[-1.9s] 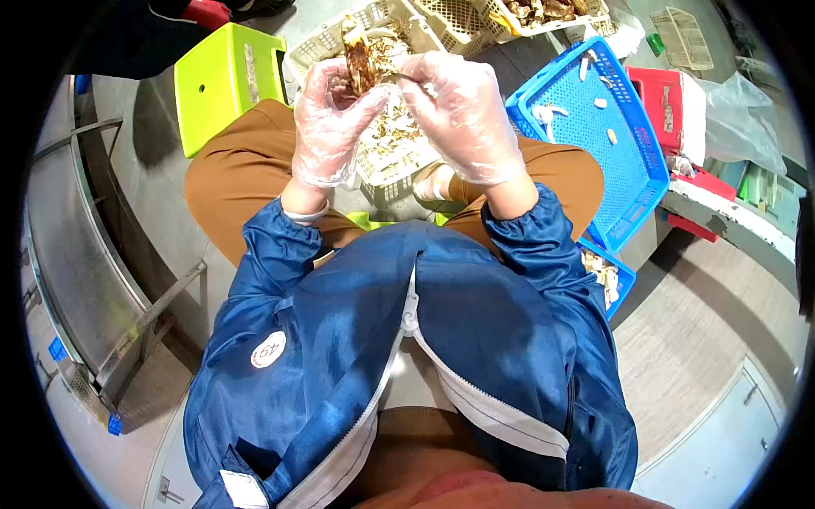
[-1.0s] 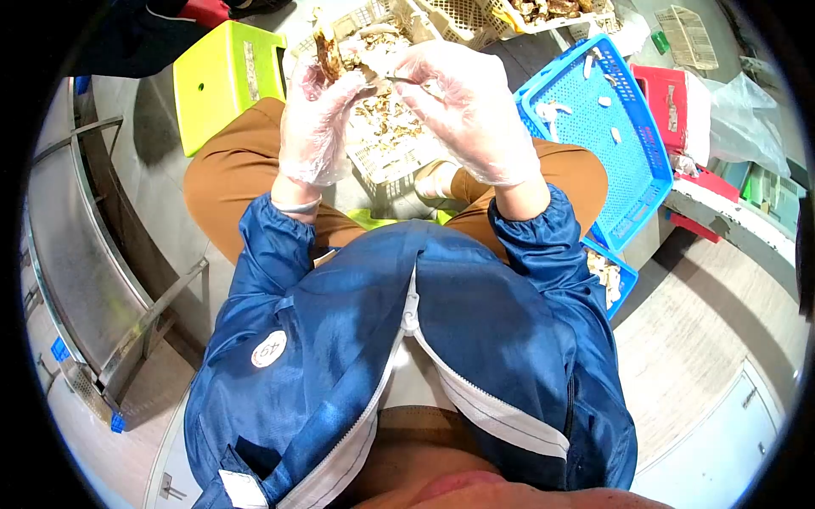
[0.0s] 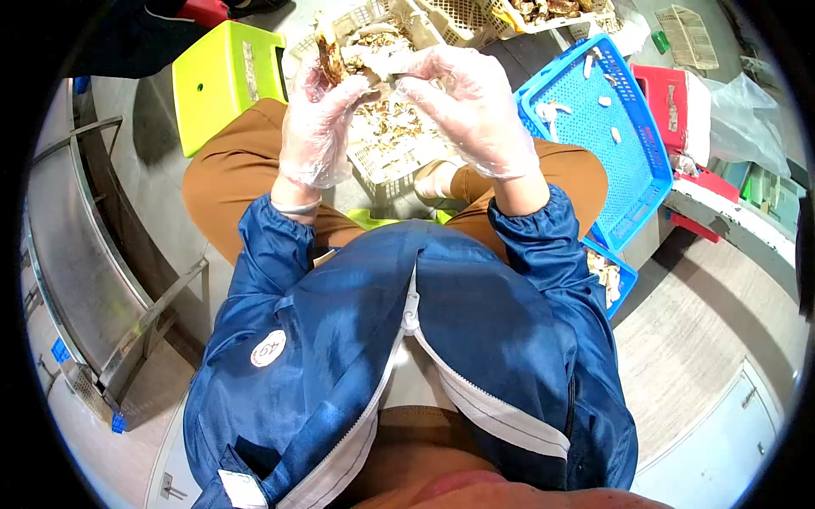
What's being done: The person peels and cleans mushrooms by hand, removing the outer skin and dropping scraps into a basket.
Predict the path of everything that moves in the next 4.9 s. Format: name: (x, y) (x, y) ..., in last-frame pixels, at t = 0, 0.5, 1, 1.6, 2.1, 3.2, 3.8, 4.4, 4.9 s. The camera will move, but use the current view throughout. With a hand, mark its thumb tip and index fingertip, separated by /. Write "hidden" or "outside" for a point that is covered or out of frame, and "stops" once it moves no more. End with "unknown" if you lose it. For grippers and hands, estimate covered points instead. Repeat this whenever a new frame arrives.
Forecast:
brown and white mushroom: (336, 64) (350, 64) (349, 63) (378, 69) (384, 80) (375, 91) (382, 90) (392, 106) (394, 91)
small metal paring knife: (399, 76) (402, 77) (437, 60) (421, 75) (408, 88) (398, 89) (402, 77) (431, 66) (434, 47)
left hand: (355, 82)/(347, 40) (361, 90)/(351, 47) (362, 87)/(355, 45) (384, 103)/(371, 68) (382, 105)/(376, 70) (378, 120)/(356, 47) (381, 115)/(372, 61) (392, 129)/(378, 88) (366, 102)/(361, 64)
right hand: (407, 86)/(408, 74) (409, 90)/(416, 85) (439, 70)/(445, 62) (397, 87)/(404, 78) (420, 79)/(419, 78) (411, 104)/(415, 91) (407, 89)/(406, 83) (441, 71)/(434, 71) (438, 57)/(433, 51)

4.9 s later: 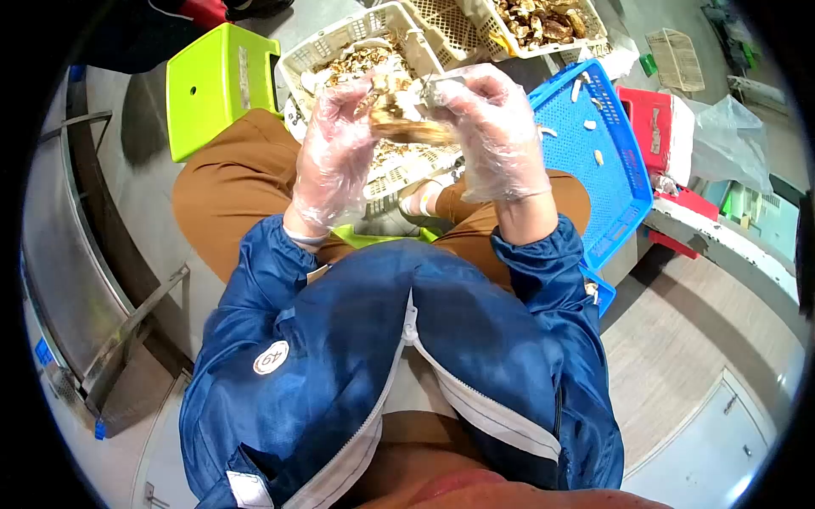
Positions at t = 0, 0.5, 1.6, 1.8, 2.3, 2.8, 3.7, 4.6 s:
brown and white mushroom: (397, 120) (385, 118) (368, 96) (370, 97) (385, 119) (373, 113) (388, 124) (377, 114)
small metal paring knife: (441, 79) (448, 74) (388, 108) (398, 103) (419, 107) (411, 98) (414, 100) (406, 114)
left hand: (370, 130)/(366, 90) (372, 126)/(368, 71) (377, 125)/(345, 79) (378, 123)/(349, 79) (364, 122)/(366, 90) (349, 110)/(357, 82) (374, 118)/(371, 84) (369, 117)/(363, 76)
right hand: (444, 90)/(438, 82) (453, 84)/(453, 81) (393, 121)/(400, 115) (399, 113)/(403, 111) (431, 101)/(430, 95) (416, 109)/(423, 104) (417, 108)/(416, 96) (414, 121)/(418, 114)

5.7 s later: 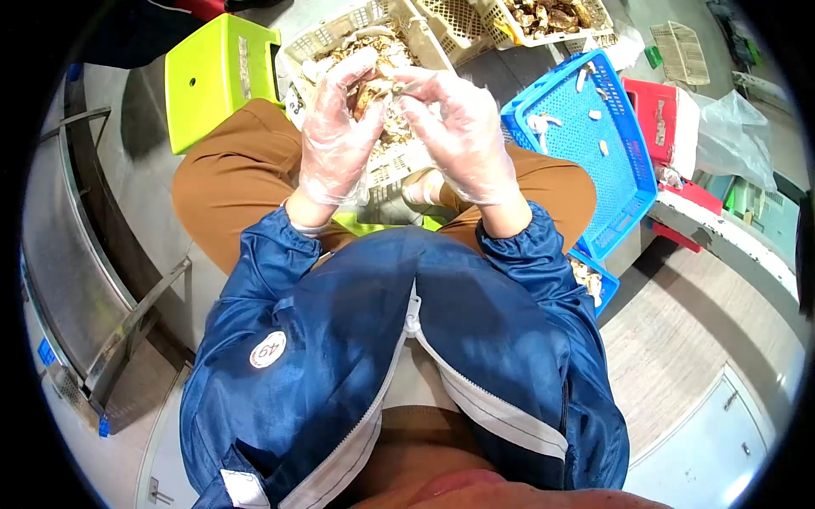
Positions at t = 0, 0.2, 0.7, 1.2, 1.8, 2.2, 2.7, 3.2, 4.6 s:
brown and white mushroom: (373, 94) (365, 94) (362, 96) (368, 98) (391, 121) (450, 109) (418, 96) (415, 112) (412, 111)
small metal paring knife: (399, 88) (436, 77) (422, 87) (417, 86) (414, 130) (445, 127) (484, 125) (441, 125) (466, 93)
left hand: (381, 108)/(369, 60) (371, 105)/(362, 57) (357, 108)/(363, 56) (368, 109)/(369, 60) (383, 90)/(402, 66) (425, 136)/(433, 81) (419, 118)/(420, 99) (428, 136)/(427, 110) (426, 139)/(430, 104)
right hand: (402, 107)/(405, 90) (442, 81)/(435, 80) (428, 100)/(426, 91) (421, 91)/(424, 91) (419, 131)/(428, 122) (479, 132)/(464, 119) (491, 133)/(488, 131) (453, 135)/(448, 124) (487, 99)/(484, 90)

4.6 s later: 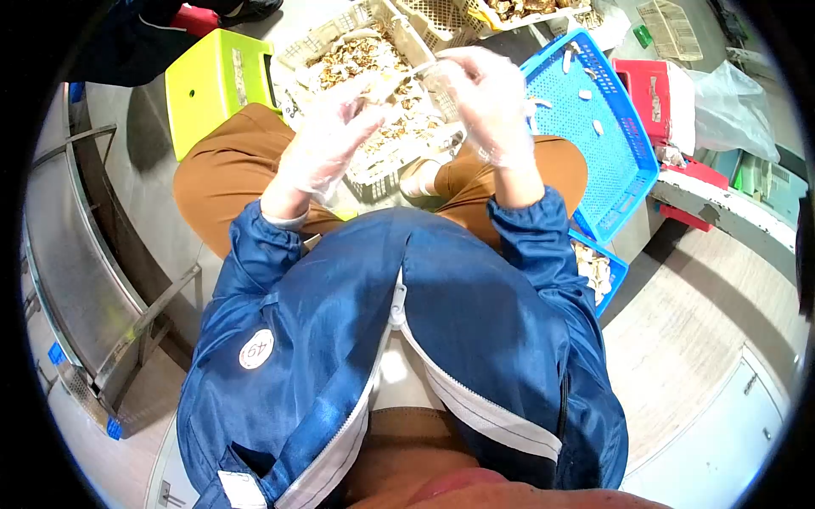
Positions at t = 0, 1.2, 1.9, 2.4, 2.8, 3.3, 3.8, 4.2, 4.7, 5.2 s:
brown and white mushroom: (374, 89) (369, 94) (365, 92) (339, 70) (339, 70) (350, 70) (341, 75) (343, 72) (342, 75) (332, 75)
small metal paring knife: (424, 67) (388, 92) (427, 64) (455, 62) (382, 74) (417, 47) (451, 59) (374, 83) (434, 49) (447, 30)
left hand: (387, 111)/(392, 82) (373, 111)/(375, 74) (371, 111)/(376, 73) (327, 94)/(329, 56) (347, 90)/(335, 53) (355, 101)/(344, 58) (331, 99)/(325, 55) (351, 95)/(348, 56) (335, 100)/(334, 61) (319, 97)/(327, 58)
right hand: (443, 69)/(442, 63) (397, 100)/(396, 87) (418, 80)/(414, 72) (470, 50)/(473, 49) (385, 85)/(390, 79) (407, 59)/(403, 51) (459, 50)/(464, 52) (377, 89)/(380, 80) (451, 43)/(438, 40) (441, 48)/(437, 37)

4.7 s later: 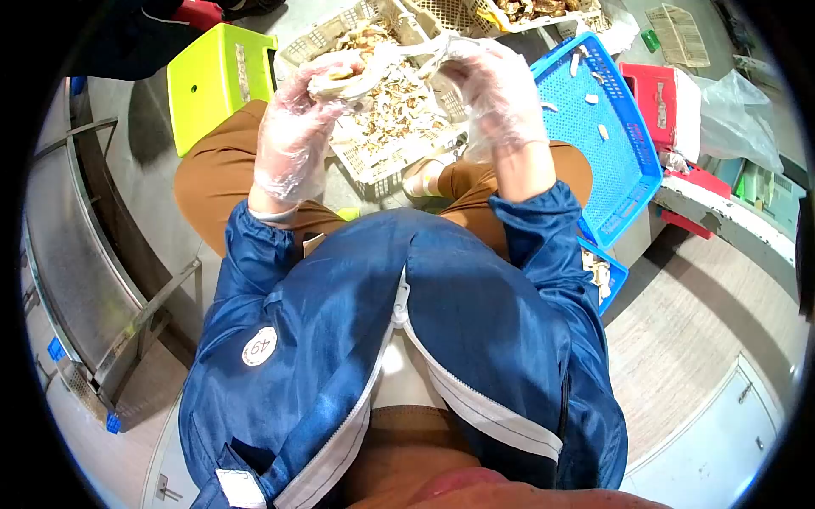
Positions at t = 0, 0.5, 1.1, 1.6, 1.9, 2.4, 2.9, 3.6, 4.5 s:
brown and white mushroom: (349, 79) (339, 79) (267, 86) (315, 73) (332, 75) (343, 76) (344, 80) (359, 80) (352, 98)
small metal paring knife: (444, 53) (461, 37) (404, 51) (361, 59) (355, 87) (368, 77) hidden hidden (386, 88)
left hand: (342, 105)/(341, 63) (326, 101)/(334, 60) (240, 110)/(250, 64) (288, 95)/(295, 51) (314, 99)/(312, 39) (335, 105)/(332, 48) (305, 92)/(315, 47) (328, 113)/(329, 36) (337, 87)/(375, 107)
right hand: (463, 48)/(450, 44) (455, 56)/(450, 44) (400, 62)/(403, 63) (373, 74)/(376, 71) (361, 98)/(363, 91) (370, 88)/(369, 78) (469, 17)/(462, 17) (392, 71)/(393, 64) (396, 100)/(387, 83)

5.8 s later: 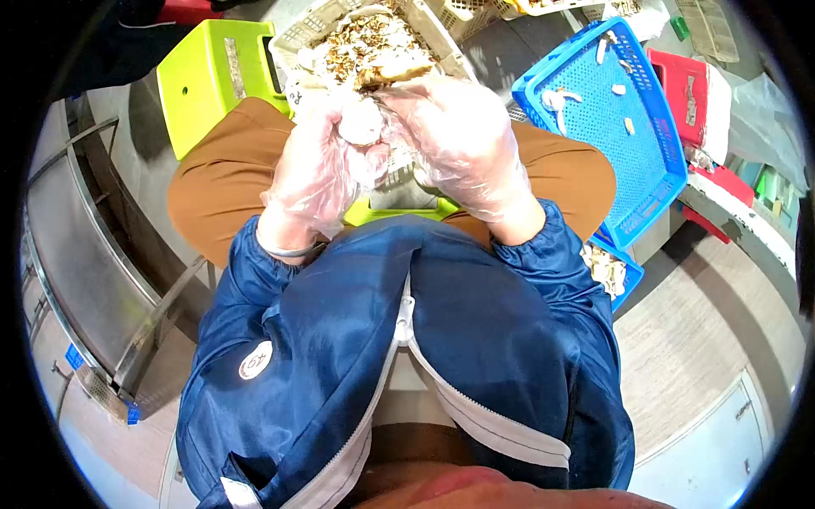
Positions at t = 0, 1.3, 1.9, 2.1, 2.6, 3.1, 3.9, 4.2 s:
brown and white mushroom: (367, 104) (364, 88) (376, 90) (364, 86) (370, 83) (337, 69) (357, 105) (364, 96)
small metal paring knife: hidden (392, 100) hidden hidden hidden (404, 79) hidden hidden
left hand: (336, 101)/(369, 102) (338, 95)/(379, 106) (353, 102)/(391, 102) (342, 96)/(382, 88) (343, 95)/(372, 58) (318, 85)/(316, 46) (349, 113)/(365, 72) (349, 111)/(356, 66)
right hand: (395, 118)/(385, 96) (402, 109)/(398, 92) (450, 51)/(451, 33) (496, 34)/(494, 11) (404, 101)/(389, 79) (411, 95)/(412, 88) (379, 115)/(382, 104) (383, 104)/(381, 90)

